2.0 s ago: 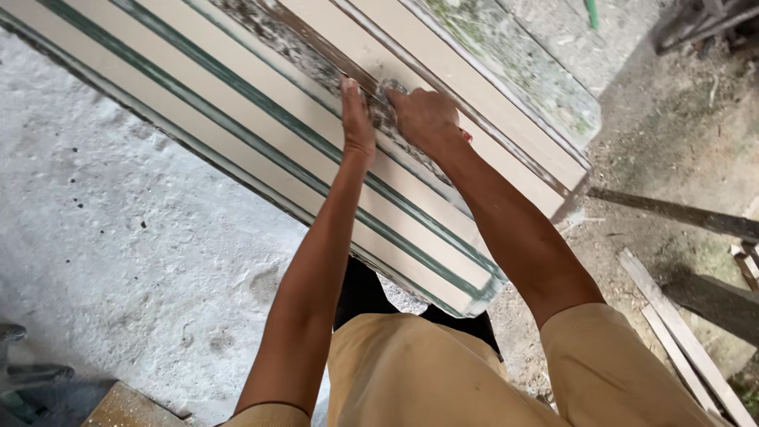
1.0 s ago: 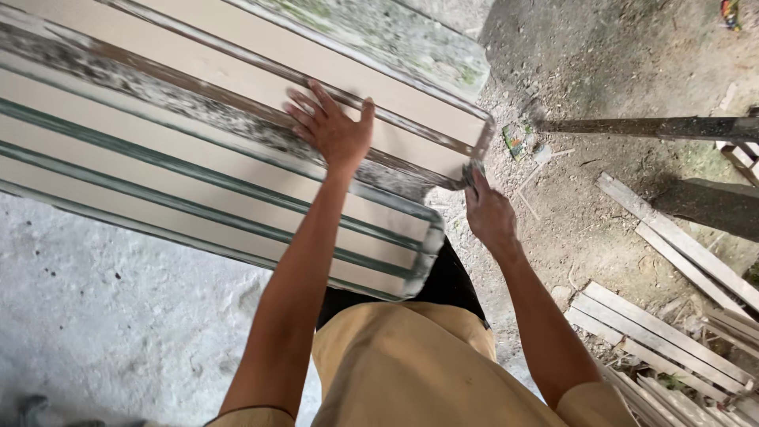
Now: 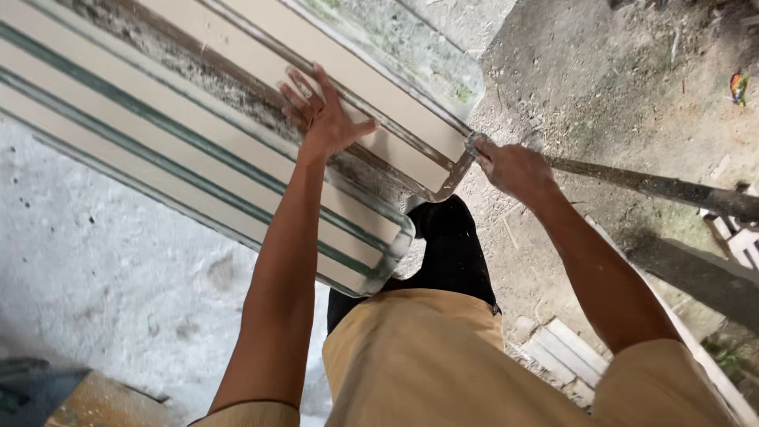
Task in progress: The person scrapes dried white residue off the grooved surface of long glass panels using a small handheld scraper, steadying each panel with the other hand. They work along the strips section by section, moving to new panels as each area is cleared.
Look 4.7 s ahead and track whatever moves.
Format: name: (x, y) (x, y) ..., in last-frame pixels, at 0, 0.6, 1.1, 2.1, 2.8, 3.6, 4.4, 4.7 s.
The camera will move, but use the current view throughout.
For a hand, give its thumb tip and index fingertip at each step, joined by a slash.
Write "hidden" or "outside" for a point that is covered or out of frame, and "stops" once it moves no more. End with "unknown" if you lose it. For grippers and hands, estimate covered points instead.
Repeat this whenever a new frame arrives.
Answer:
small metal scraper with red handle: (477, 145) (445, 115) (331, 10) outside (331, 12) outside (334, 61) (414, 124)
left hand: (380, 124)/(312, 64) (381, 112)/(309, 70) (389, 113)/(313, 70) (392, 96)/(308, 71) (404, 103)/(317, 75) (399, 102)/(311, 69) (322, 71)/(299, 66) (343, 140)/(334, 130)
right hand: (478, 162)/(478, 146) (444, 125)/(434, 105) (325, 12)/(311, 3) (319, 4)/outside (336, 19)/(332, 13) outside (338, 74)/(333, 55) (407, 127)/(395, 107)

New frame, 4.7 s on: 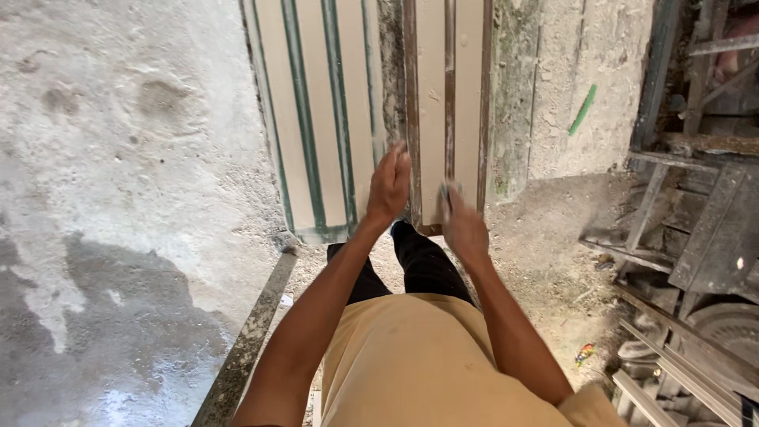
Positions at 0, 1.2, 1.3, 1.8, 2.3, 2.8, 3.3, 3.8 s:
small metal scraper with red handle: (447, 193) (468, 103) (469, 132) (464, 196) (459, 100) (435, 135) (428, 24) (422, 140)
left hand: (407, 154)/(402, 138) (324, 168)/(333, 159) (279, 160)/(289, 153) (149, 112)/(165, 109) (164, 17)/(183, 18) outside outside outside
right hand: (442, 191)/(448, 171) (459, 113)/(466, 100) (462, 141)/(470, 127) (457, 198)/(472, 187) (448, 107)/(462, 96) (425, 144)/(437, 134) (417, 42)/(427, 26) (410, 142)/(423, 133)

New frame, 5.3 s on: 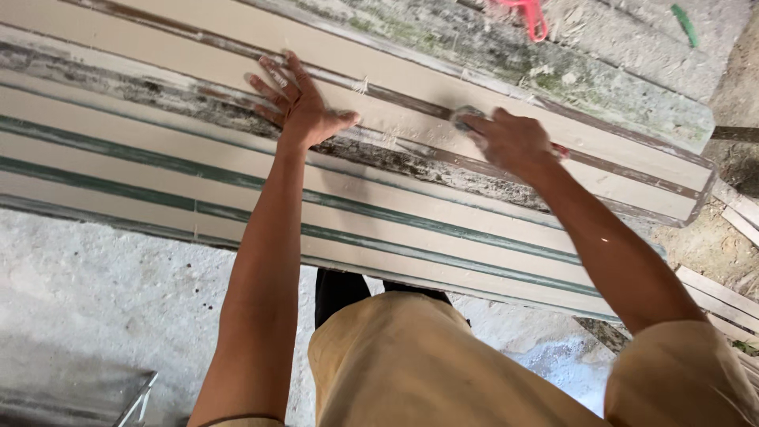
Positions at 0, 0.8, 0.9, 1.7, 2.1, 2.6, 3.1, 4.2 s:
small metal scraper with red handle: (467, 120) (552, 112) (520, 105) (471, 80) (453, 67) (612, 116) (550, 115) (537, 112)
left hand: (359, 118)/(283, 54) (354, 122)/(278, 61) (352, 122)/(277, 61) (352, 122)/(274, 54) stops
right hand: (461, 134)/(452, 110) (549, 122)/(544, 108) (530, 118)/(522, 104) (475, 99)/(469, 85) (467, 77)/(463, 61) (620, 135)/(621, 116) (547, 129)/(541, 107) (543, 128)/(540, 107)

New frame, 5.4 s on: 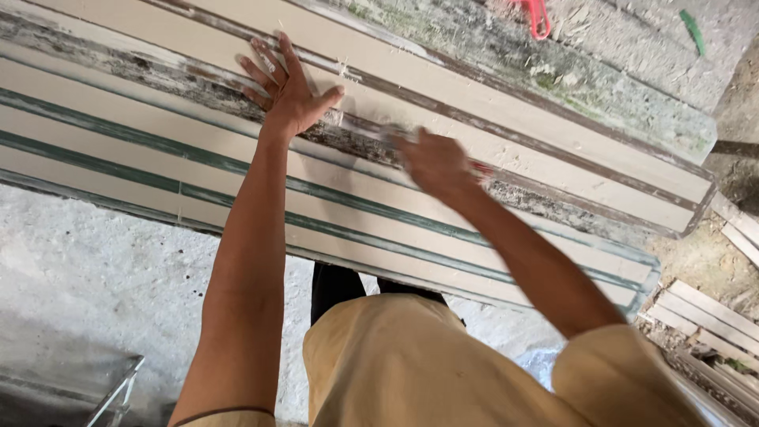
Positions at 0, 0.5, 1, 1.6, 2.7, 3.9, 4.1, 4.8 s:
small metal scraper with red handle: (395, 138) (354, 124) (449, 170) (429, 164) (304, 107) (306, 106) (240, 80) (178, 50)
left hand: (343, 93)/(277, 35) (344, 72)/(299, 37) (246, 61)/(205, 35) (247, 93)/(203, 47) (236, 100)/(193, 38) (140, 67)/outside (141, 71)/outside (119, 33)/outside
right hand: (406, 157)/(388, 134) (370, 145)/(364, 130) (440, 182)/(442, 159) (415, 171)/(417, 143) (321, 128)/(308, 113) (297, 120)/(301, 96) (244, 101)/(253, 86) (196, 77)/(186, 52)

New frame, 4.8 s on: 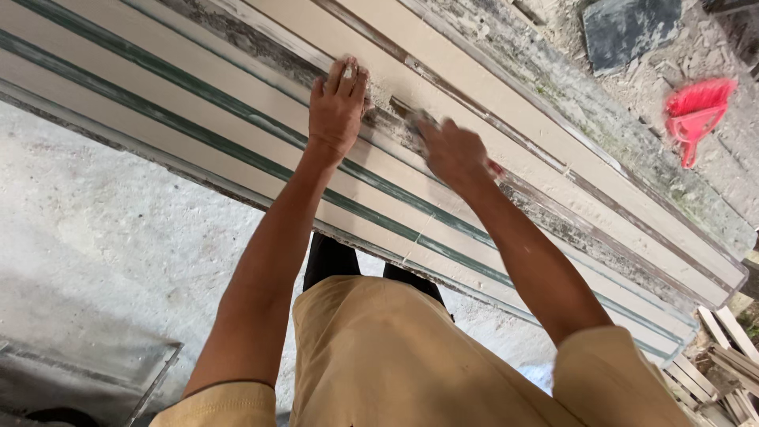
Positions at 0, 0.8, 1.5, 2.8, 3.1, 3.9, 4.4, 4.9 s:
small metal scraper with red handle: (417, 122) (423, 125) (413, 119) (329, 59) (373, 102) (535, 193) (619, 205) (571, 168)
left hand: (368, 97)/(362, 69) (337, 90)/(326, 36) (336, 91)/(327, 40) (320, 93)/(313, 33) (320, 94)/(315, 31) (404, 97)/(399, 65) (469, 115)/(437, 76) (469, 110)/(434, 70)
right hand: (429, 148)/(420, 124) (421, 143)/(419, 119) (406, 132)/(405, 101) (345, 91)/(337, 67) (364, 114)/(363, 89) (527, 207)/(538, 190) (613, 214)/(619, 197) (578, 182)/(574, 164)

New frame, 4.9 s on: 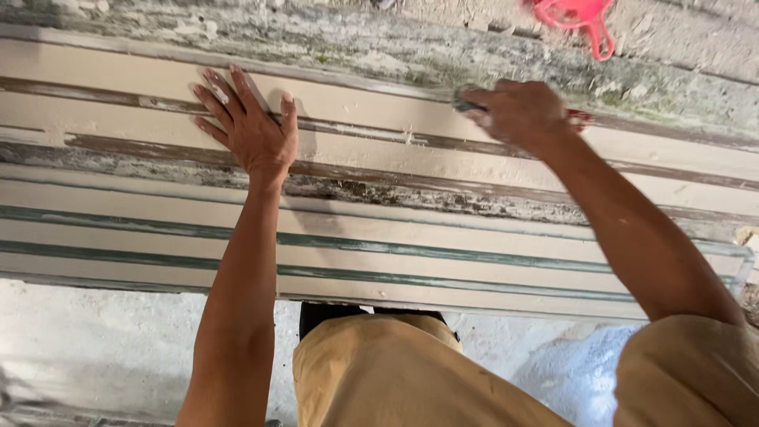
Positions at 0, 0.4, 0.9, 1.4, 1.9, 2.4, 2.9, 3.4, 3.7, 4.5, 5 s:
small metal scraper with red handle: (468, 103) (512, 109) (495, 106) (478, 98) (410, 88) (370, 67) (261, 39) (669, 118) (569, 112) (485, 109) (502, 111)
left hand: (288, 94)/(232, 68) (290, 95)/(234, 69) (293, 94)/(238, 68) (293, 90)/(240, 65) (294, 90)/(245, 63) (293, 87)/(252, 60) (290, 91)/(243, 69) (283, 98)/(238, 76) (286, 100)/(222, 74) (292, 111)/(224, 74) (294, 111)/(225, 72)
right hand: (479, 118)/(475, 95) (507, 123)/(504, 96) (490, 122)/(487, 95) (468, 112)/(465, 87) (401, 100)/(398, 79) (366, 80)/(368, 61) (280, 59)/(286, 53) (655, 119)/(668, 118) (580, 135)/(576, 105) (494, 125)/(487, 101) (496, 124)/(491, 102)

